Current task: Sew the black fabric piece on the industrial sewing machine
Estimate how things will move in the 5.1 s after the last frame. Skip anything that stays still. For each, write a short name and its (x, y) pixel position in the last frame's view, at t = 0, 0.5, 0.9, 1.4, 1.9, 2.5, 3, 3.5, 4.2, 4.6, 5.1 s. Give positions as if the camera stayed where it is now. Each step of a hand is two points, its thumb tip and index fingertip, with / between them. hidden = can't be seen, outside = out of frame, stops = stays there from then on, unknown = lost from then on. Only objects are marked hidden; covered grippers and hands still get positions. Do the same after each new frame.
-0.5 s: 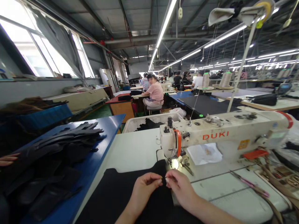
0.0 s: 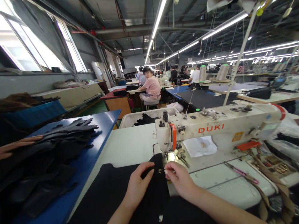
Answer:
black fabric piece: (122, 194) (137, 201) (136, 218) (136, 216) (134, 212) (130, 206) (129, 201) (132, 210) (131, 211) (132, 209) (132, 212)
small metal ring with black tab: (161, 171) (171, 173) (170, 180) (162, 166) (161, 167) (163, 166) (163, 168) (163, 168) stops
left hand: (153, 171)/(155, 166) (157, 160)/(156, 152) (160, 169)/(158, 159) (162, 176)/(159, 163) (162, 178)/(159, 164) (162, 170)/(165, 170) (159, 171)/(163, 171) (160, 171)/(163, 171) (163, 169)/(165, 172) stops
right hand: (167, 172)/(165, 174) (175, 173)/(175, 176) (176, 179)/(176, 183) (166, 166)/(165, 169) (166, 166)/(165, 170) (166, 167)/(164, 170) (166, 168)/(164, 171) (166, 167)/(165, 170) (166, 167)/(164, 169) (165, 166)/(164, 170) (170, 170)/(169, 172)

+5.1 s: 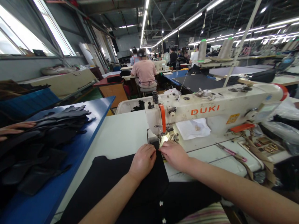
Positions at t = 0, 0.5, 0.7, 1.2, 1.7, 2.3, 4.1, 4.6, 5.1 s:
black fabric piece: (125, 188) (130, 194) (131, 194) (132, 190) (135, 187) (136, 186) (114, 162) (113, 161) (117, 165)
right hand: (162, 152)/(161, 154) (166, 166)/(161, 164) (165, 168)/(158, 167) (164, 175)/(158, 167) stops

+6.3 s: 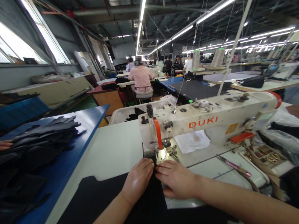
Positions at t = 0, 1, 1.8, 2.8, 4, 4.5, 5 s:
black fabric piece: (122, 204) (120, 211) (119, 212) (131, 200) (126, 207) (128, 204) (129, 204)
left hand: (154, 167)/(156, 167) (155, 168)/(156, 168) (153, 171)/(156, 166) (157, 163)/(159, 158) (156, 166)/(158, 162) stops
right hand: (162, 194)/(156, 177) (161, 188)/(157, 176) (161, 188)/(156, 175) (162, 171)/(161, 170) (161, 178)/(158, 176) stops

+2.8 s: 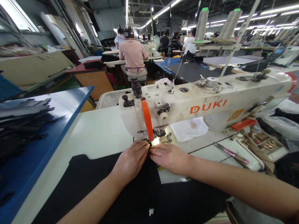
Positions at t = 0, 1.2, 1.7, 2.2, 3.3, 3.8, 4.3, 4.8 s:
black fabric piece: (117, 194) (111, 203) (113, 200) (114, 199) (114, 210) (113, 210) (114, 209) (114, 205)
right hand: (154, 161)/(152, 159) (152, 168)/(150, 165) (152, 167)/(149, 165) (152, 167)/(150, 166) (152, 139)/(152, 141) (156, 138)/(155, 138) (161, 133)/(162, 136) (160, 167)/(155, 165)

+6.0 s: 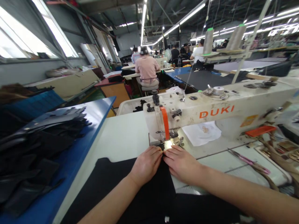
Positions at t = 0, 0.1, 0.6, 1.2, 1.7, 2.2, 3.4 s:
black fabric piece: (131, 194) (131, 194) (114, 192) (126, 195) (134, 192) (138, 185) (138, 182)
left hand: (162, 156)/(165, 153) (163, 157)/(166, 155) (164, 160)/(164, 161) (163, 159)/(164, 160) (162, 156)/(165, 153) (163, 151)/(165, 149) (163, 150)/(165, 147)
right hand: (168, 166)/(165, 161) (169, 165)/(165, 161) (174, 163)/(163, 163) (171, 163)/(163, 163) (168, 164)/(166, 162) (168, 158)/(168, 157) (168, 157)/(169, 157)

